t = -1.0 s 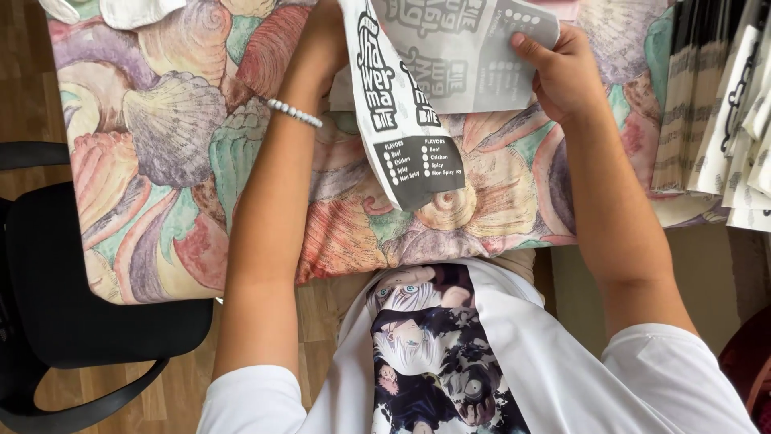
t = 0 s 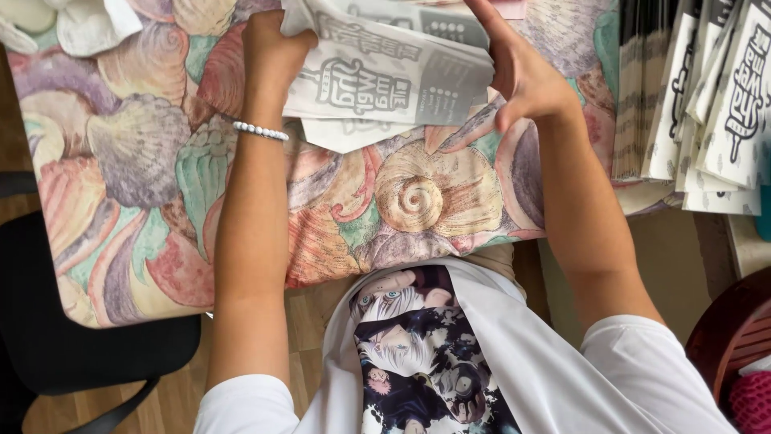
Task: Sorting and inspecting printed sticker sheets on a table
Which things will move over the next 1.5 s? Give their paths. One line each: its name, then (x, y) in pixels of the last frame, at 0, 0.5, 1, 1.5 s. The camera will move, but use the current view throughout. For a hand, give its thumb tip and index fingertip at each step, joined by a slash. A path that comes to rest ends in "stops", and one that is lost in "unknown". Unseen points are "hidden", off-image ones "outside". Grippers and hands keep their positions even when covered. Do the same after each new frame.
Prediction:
stack of printed white paper sheets: (392, 70) (385, 77) (373, 74) (386, 80)
left hand: (316, 39)/(317, 31) (314, 70)/(317, 64) (298, 75)/(304, 69) (307, 81)/(316, 73)
right hand: (502, 122)/outside (442, 66)/(457, 22) (455, 45)/(476, 12) (463, 39)/(480, 22)

